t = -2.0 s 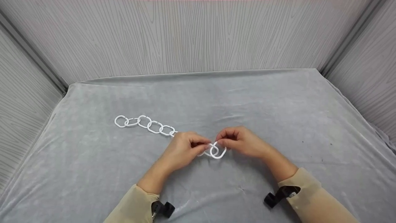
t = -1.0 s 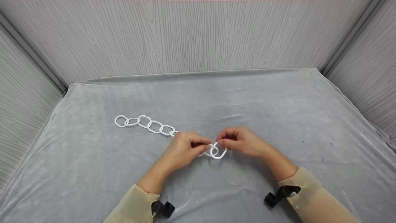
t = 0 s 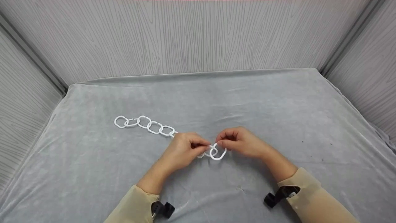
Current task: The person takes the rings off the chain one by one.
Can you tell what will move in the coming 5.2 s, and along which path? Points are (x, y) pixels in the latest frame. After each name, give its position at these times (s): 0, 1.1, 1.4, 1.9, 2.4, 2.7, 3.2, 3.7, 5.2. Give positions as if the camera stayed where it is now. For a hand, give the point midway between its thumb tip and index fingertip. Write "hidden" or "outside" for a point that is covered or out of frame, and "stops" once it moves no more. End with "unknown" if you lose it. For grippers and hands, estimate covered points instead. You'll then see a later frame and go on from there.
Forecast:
white plastic ring: (218, 151) (220, 149) (221, 146) (224, 143) (235, 126) (241, 117) (237, 113) (235, 114) (234, 114)
right hand: (215, 141) (217, 139) (218, 136) (221, 132) (233, 116) (239, 108) (237, 105) (236, 107) (238, 104)

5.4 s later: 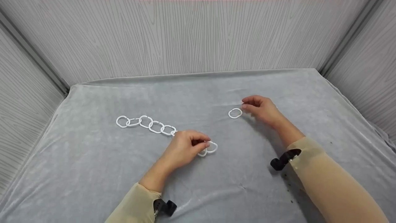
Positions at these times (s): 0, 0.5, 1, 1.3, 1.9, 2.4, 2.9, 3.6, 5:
left hand: (208, 141) (208, 140) (207, 140) (207, 140) (206, 139) (206, 137) (206, 137) (203, 133) (195, 137)
right hand: (239, 101) (235, 105) (225, 118) (222, 123) (214, 136) stops

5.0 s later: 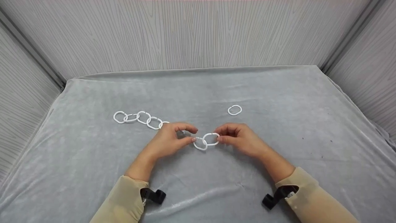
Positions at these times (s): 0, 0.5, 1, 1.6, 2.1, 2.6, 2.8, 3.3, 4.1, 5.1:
right hand: (213, 134) (213, 134) (213, 135) (213, 135) (213, 135) (213, 135) (213, 134) (212, 134) (204, 129) (199, 129)

